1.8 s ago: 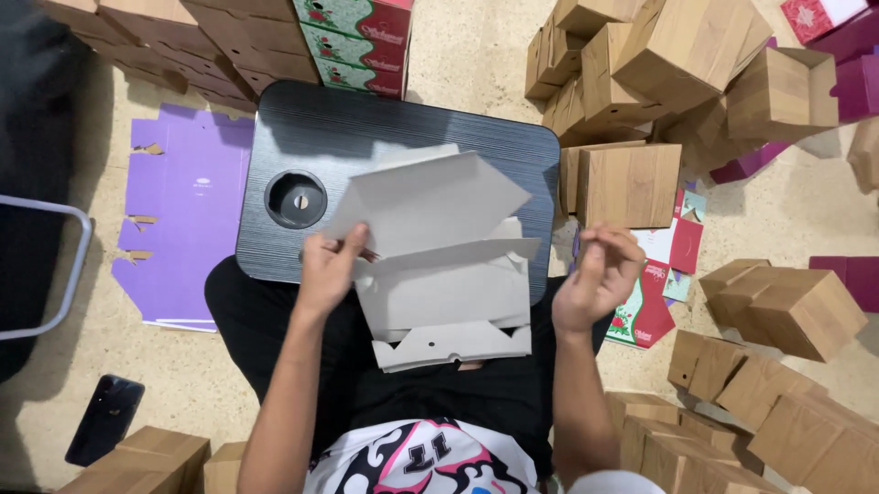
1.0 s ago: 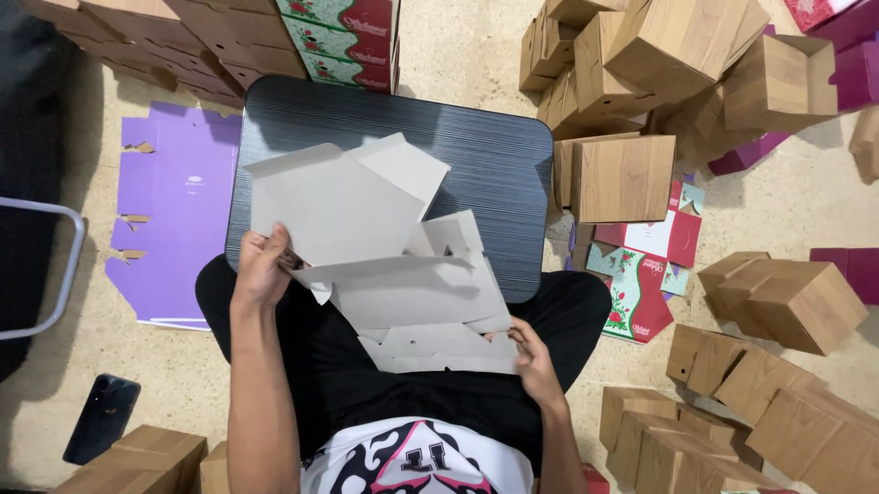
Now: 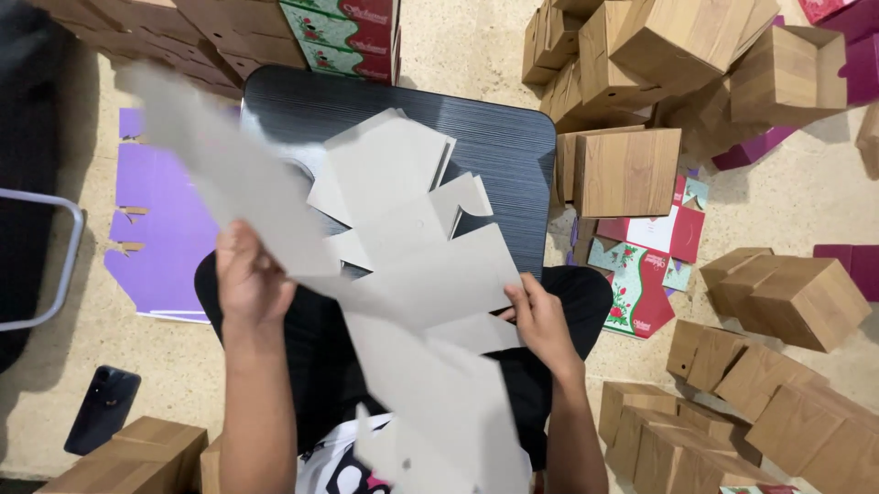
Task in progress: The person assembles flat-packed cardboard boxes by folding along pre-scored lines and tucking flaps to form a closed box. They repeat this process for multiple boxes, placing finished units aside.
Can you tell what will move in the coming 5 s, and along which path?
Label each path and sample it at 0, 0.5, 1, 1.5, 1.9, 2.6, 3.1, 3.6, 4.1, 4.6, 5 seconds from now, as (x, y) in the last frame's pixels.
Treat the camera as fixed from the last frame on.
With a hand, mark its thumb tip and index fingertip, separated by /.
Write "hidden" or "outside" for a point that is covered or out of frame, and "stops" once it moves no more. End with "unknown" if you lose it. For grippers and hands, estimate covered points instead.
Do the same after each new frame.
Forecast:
flat cardboard box blank, white inside with red-green print: (350, 295) (323, 252) (357, 242) (382, 247) (387, 250) (390, 249) (403, 253) (418, 261) (423, 264) (438, 266) (432, 264)
flat white die-cut cardboard box blanks: (419, 240) (551, 312) (620, 410) (721, 373) (723, 271) (681, 279) (643, 268) stops
left hand: (231, 220)/(254, 208) (208, 212)/(236, 201) (277, 198)/(271, 213) (308, 200)/(304, 204) (314, 200)/(313, 204) (321, 201)/(302, 175) (337, 201)/(321, 177) (380, 202)/(366, 175) (395, 203)/(386, 175) (437, 181)/(419, 147) (423, 173)/(420, 157)
right hand: (515, 288)/(504, 285) (658, 373)/(647, 374) outside (848, 397)/(820, 429) (821, 320)/(800, 327) (737, 321)/(732, 337) (679, 294)/(668, 319) (441, 197)/(433, 170) (436, 155)/(424, 154) (438, 153)/(425, 152) (440, 175)/(427, 153)

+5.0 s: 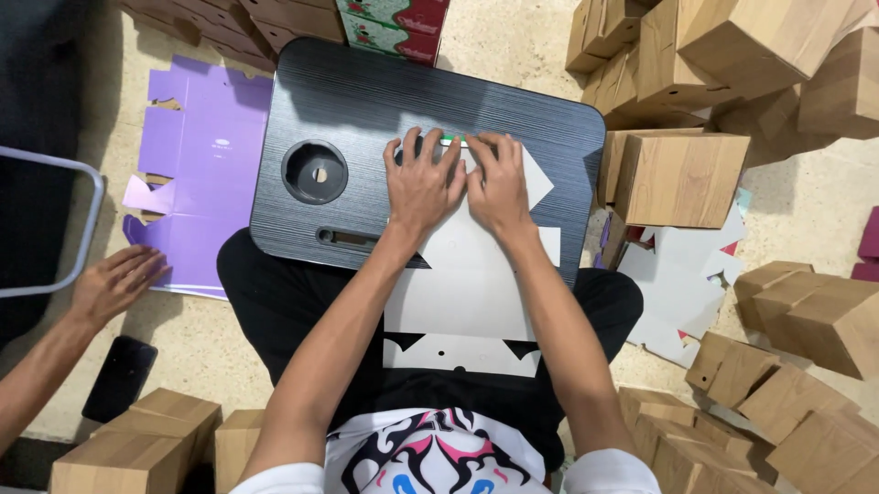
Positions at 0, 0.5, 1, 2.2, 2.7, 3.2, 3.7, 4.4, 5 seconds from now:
left hand: (462, 164)/(459, 146) (454, 159)/(454, 141) (456, 161)/(454, 141) (506, 205)/(520, 161) (516, 171)/(519, 139) (513, 162)/(517, 105) (510, 160)/(511, 131) (496, 178)/(511, 143) (416, 209)/(403, 166)
right hand: (480, 168)/(468, 143) (439, 179)/(452, 139) (482, 163)/(479, 139) (546, 177)/(538, 155) (569, 177)/(548, 156) (567, 179)/(533, 160) (492, 214)/(499, 190) (507, 168)/(513, 132) (490, 191)/(452, 177)

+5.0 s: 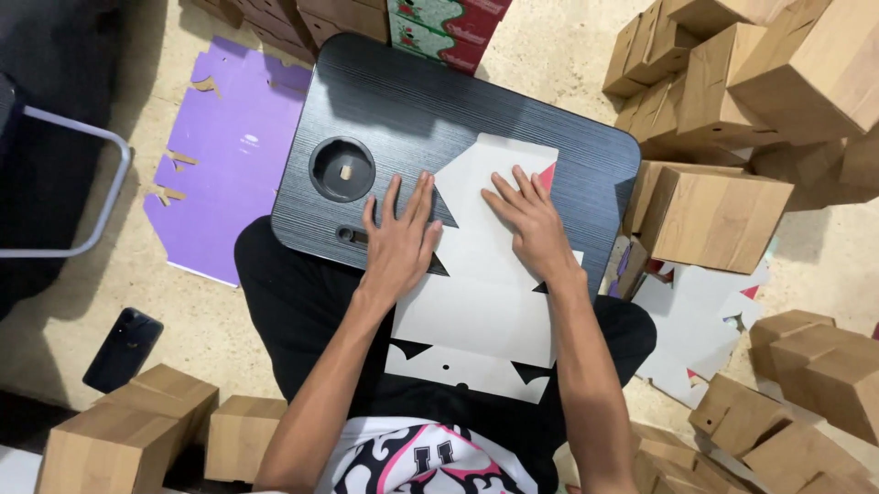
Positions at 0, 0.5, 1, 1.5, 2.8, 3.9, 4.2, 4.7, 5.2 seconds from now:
flat cardboard box blank, white inside with red-green print: (483, 270) (480, 274) (482, 274) (487, 275) (503, 256) (491, 266) (523, 274) (498, 268) (505, 268)
left hand: (439, 222)/(431, 177) (439, 195)/(439, 161) (474, 170)/(475, 155) (481, 222)/(480, 208) (466, 177)/(462, 169) (484, 231)/(494, 177) (470, 221)/(490, 165) (500, 242)/(495, 158) (502, 282)/(529, 193)
right hand: (515, 211)/(479, 192) (500, 232)/(465, 210) (488, 213)/(496, 182) (509, 203)/(499, 183) (578, 174)/(593, 149) (499, 232)/(514, 184) (458, 212)/(495, 166) (561, 214)/(580, 165) (573, 230)/(593, 183)

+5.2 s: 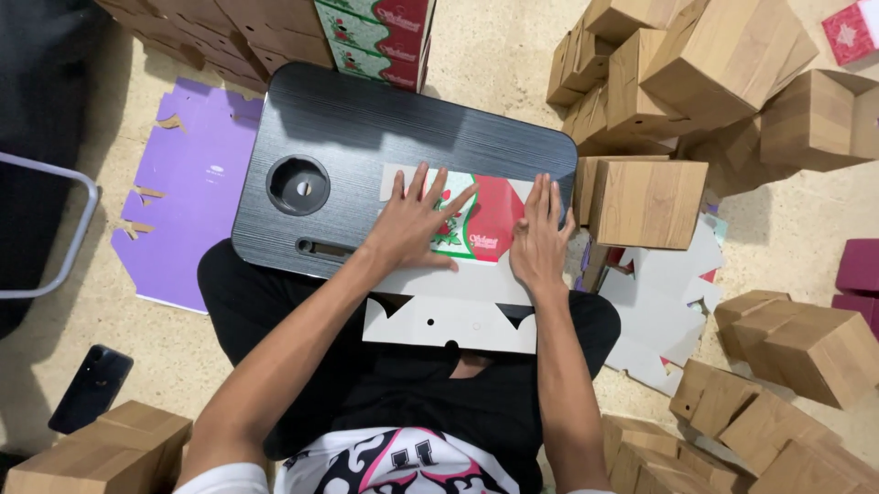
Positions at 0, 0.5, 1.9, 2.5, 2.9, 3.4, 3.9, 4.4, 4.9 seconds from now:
flat cardboard box blank, white inside with red-green print: (463, 263) (461, 263) (460, 228) (461, 228) (464, 230) (453, 228) stops
left hand: (461, 277)/(477, 191) (461, 263)/(488, 187) (490, 247)/(502, 215) (484, 227)/(486, 194) (478, 226)/(487, 195) (422, 205)/(408, 159) (394, 178)/(372, 135) (443, 187)/(449, 187) (435, 211)/(423, 176)
right hand: (521, 220)/(537, 178) (557, 225)/(557, 180) (545, 211)/(522, 209) (489, 238)/(492, 226) (494, 214)/(499, 198) (477, 225)/(498, 193) (476, 224)/(499, 191) (486, 221)/(498, 192) (488, 222)/(497, 193)

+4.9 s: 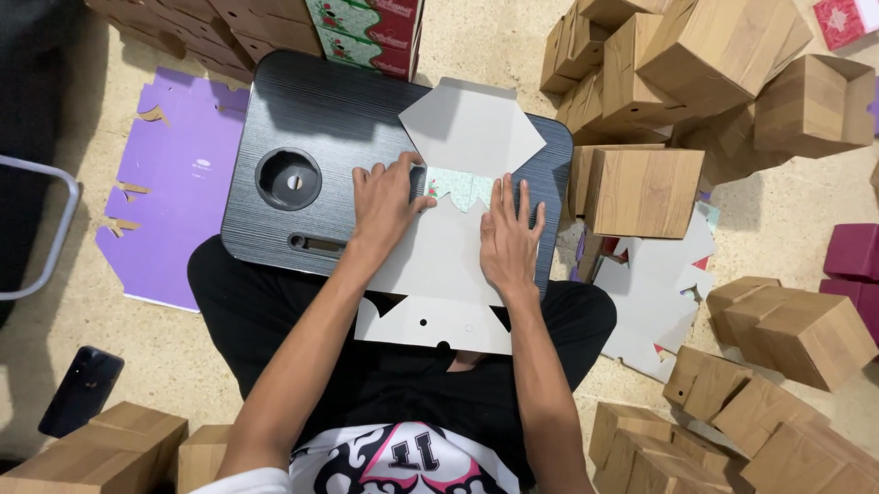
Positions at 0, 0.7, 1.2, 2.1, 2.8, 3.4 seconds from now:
flat cardboard box blank, white inside with red-green print: (448, 222) (458, 219) (462, 216) (463, 212) (468, 203) (471, 201)
left hand: (432, 202)/(418, 165) (414, 189)/(387, 152) (452, 226)/(453, 187) (462, 243)/(449, 186) (488, 249)/(485, 204) (490, 250)/(488, 197)
right hand: (486, 212)/(494, 182) (509, 214)/(540, 201) (493, 219)/(497, 194) (525, 278)/(566, 254) (529, 316)/(556, 293) (525, 300)/(541, 287)

